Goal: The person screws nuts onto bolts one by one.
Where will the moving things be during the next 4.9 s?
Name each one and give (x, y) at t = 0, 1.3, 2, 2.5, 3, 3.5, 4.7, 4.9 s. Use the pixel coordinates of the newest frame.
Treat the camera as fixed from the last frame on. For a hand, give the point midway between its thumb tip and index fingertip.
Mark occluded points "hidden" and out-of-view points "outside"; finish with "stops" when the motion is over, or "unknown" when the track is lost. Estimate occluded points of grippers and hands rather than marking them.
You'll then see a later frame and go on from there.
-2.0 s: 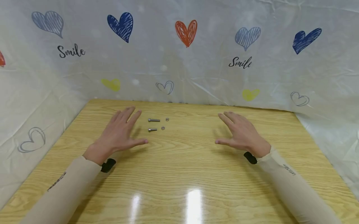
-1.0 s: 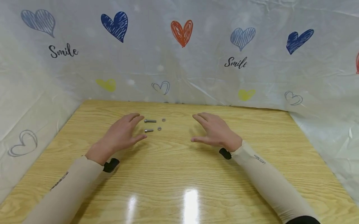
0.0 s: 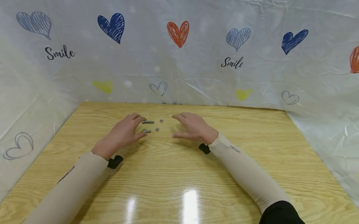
short silver bolt: (147, 131) (147, 131) (147, 131) (147, 131) (148, 131) (148, 132) (155, 130) (158, 130)
small silver hex nut: (157, 129) (157, 129) (157, 129) (157, 129) hidden hidden (169, 128) (172, 127)
left hand: (137, 127) (137, 128) (136, 129) (138, 131) (137, 132) (137, 132) (145, 131) (148, 130)
right hand: (162, 125) (147, 127) (145, 130) (146, 131) (148, 132) (148, 131) (160, 128) (162, 127)

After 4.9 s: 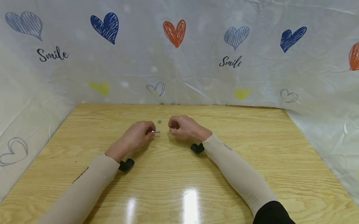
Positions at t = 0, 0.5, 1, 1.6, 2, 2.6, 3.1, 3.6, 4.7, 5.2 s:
short silver bolt: (156, 132) (160, 131) (165, 131) (171, 131) (174, 130) (177, 129) stops
small silver hex nut: (170, 128) (177, 126) (184, 126) (187, 127) (188, 127) (188, 127) (186, 129) stops
left hand: (146, 132) (151, 131) (155, 131) (160, 132) (163, 131) (166, 131) stops
right hand: (160, 128) (166, 127) (173, 127) (176, 128) (177, 128) (177, 128) (175, 128) (174, 129) stops

